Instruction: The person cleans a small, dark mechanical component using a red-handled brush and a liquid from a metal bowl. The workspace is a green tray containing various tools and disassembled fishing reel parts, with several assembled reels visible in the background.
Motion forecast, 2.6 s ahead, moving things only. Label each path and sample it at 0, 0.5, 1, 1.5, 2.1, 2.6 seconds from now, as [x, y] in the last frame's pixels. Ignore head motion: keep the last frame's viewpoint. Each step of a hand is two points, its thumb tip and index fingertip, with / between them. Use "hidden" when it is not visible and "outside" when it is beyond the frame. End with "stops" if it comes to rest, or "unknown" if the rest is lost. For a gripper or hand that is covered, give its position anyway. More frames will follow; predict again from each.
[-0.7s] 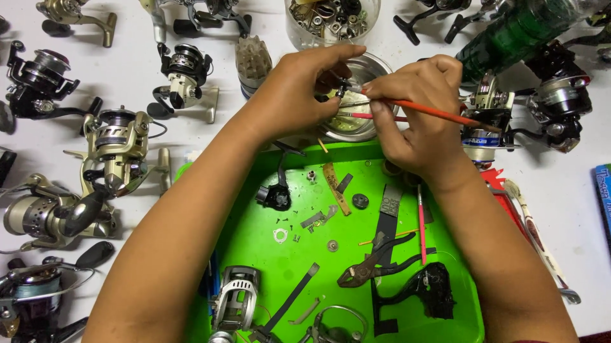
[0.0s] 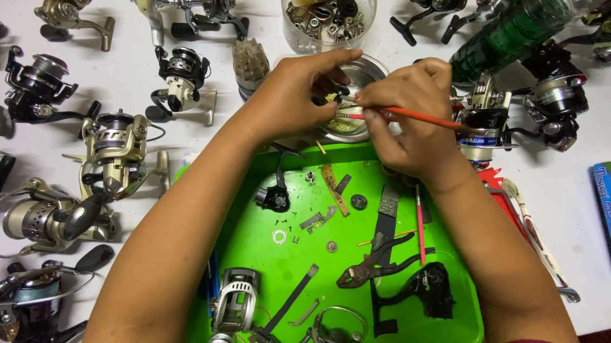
red-handled brush: [417, 115] [403, 110] [408, 109] [422, 111] [426, 95] [377, 100]
small dark reel component: [338, 96] [335, 96] [338, 95] [340, 90] [341, 83] [333, 71]
left hand: [331, 107]/[360, 53] [327, 107]/[359, 56] [334, 107]/[360, 55] [332, 106]/[358, 51] [340, 102]/[350, 79] [338, 85]/[334, 68]
right hand: [367, 104]/[361, 103] [364, 100]/[358, 98] [365, 97]/[361, 96] [369, 99]/[364, 97] [380, 90]/[373, 85] [355, 107]/[351, 96]

